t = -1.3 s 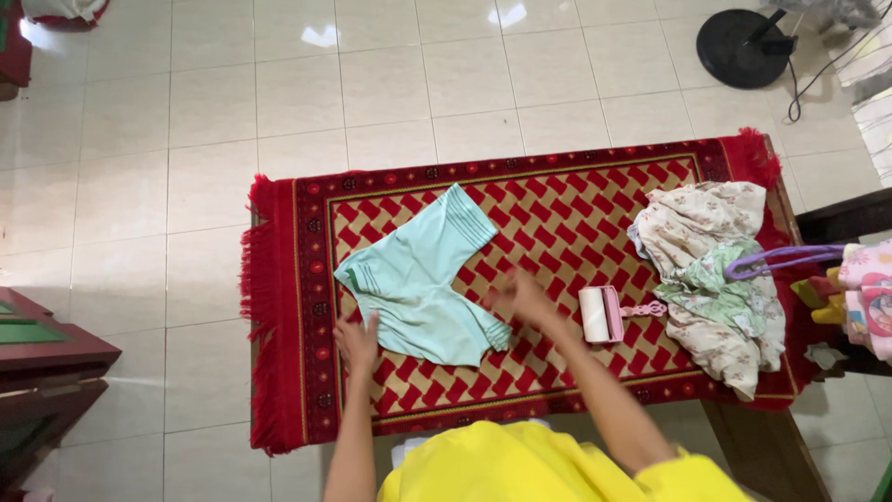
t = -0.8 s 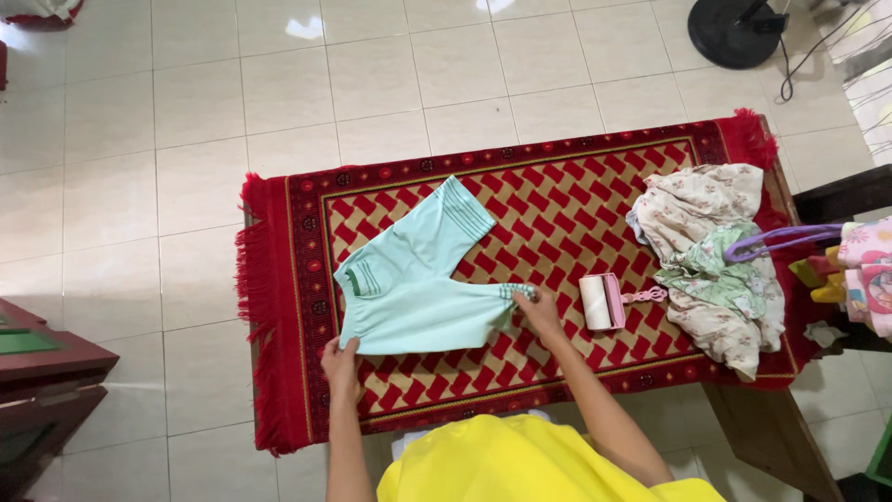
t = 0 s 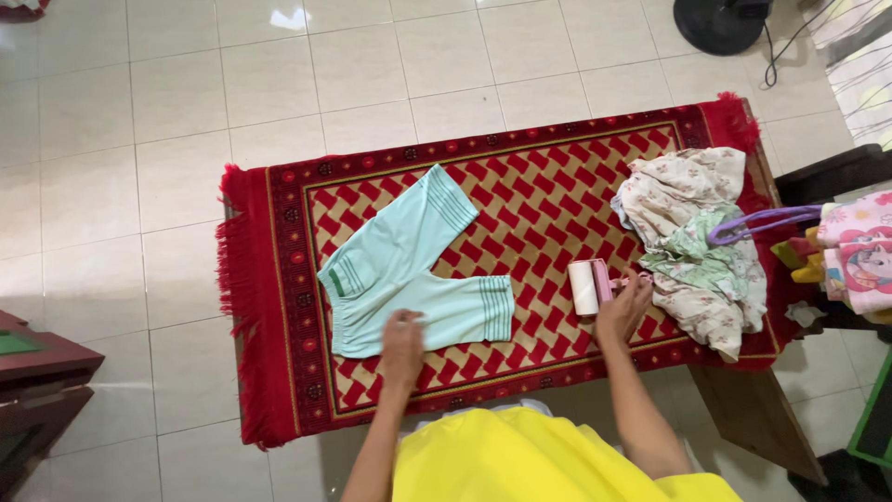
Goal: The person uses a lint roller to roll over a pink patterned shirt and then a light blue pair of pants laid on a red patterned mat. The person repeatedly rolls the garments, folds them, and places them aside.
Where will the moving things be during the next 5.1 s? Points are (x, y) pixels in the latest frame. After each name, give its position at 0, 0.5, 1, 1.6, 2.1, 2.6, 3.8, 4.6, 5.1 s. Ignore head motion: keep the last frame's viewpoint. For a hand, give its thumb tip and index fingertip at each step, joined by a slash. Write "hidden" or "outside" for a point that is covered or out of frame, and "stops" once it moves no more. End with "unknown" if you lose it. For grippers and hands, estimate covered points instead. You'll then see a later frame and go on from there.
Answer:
pink lint roller: (595, 286) (536, 260) (528, 299) (536, 311) (454, 332) (402, 309) (369, 258) (487, 197) (410, 269)
left hand: (418, 328)/(420, 317) (495, 345)/(497, 337) (406, 341)/(373, 303) (403, 351)/(363, 299) (350, 338)/(338, 336) (345, 297)/(336, 296) (324, 283)/(331, 290) (313, 282)/(321, 287) (327, 298)/(316, 290)
right hand: (613, 300)/(623, 272) (556, 280)/(559, 274) (541, 298)/(556, 299) (546, 308)/(557, 309) (471, 332)/(482, 332) (422, 305)/(435, 304) (388, 250)/(400, 242) (504, 188)/(523, 194) (424, 265)/(442, 265)

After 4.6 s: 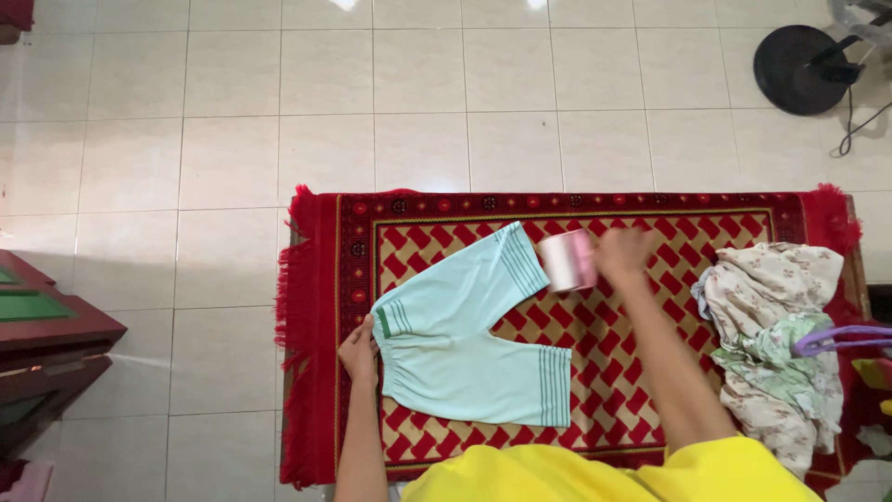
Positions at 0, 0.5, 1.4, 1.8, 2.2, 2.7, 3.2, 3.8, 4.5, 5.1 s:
light blue pants: (467, 332) (467, 332) (467, 332) (467, 332) (467, 332) (467, 332) (466, 329) (644, 462) outside outside
pink lint roller: (571, 261) (481, 329) (445, 322) (418, 329) (353, 395) (570, 411) (565, 390) hidden hidden (728, 426)
left hand: (368, 317)/(373, 320) (384, 341)/(372, 328) (392, 393)/(383, 381) (330, 393)/(339, 385) (325, 395)/(333, 383) (394, 392)/(379, 380) (403, 392)/(392, 381) outside/(705, 498) outside (811, 407)/(834, 370)
right hand: (587, 249)/(609, 260) (493, 323)/(512, 325) (456, 317)/(474, 322) (434, 327)/(457, 334) (376, 387)/(394, 384) (576, 409)/(596, 414) (576, 387)/(590, 390) (662, 500)/(664, 422) outside (847, 411)/(882, 394)

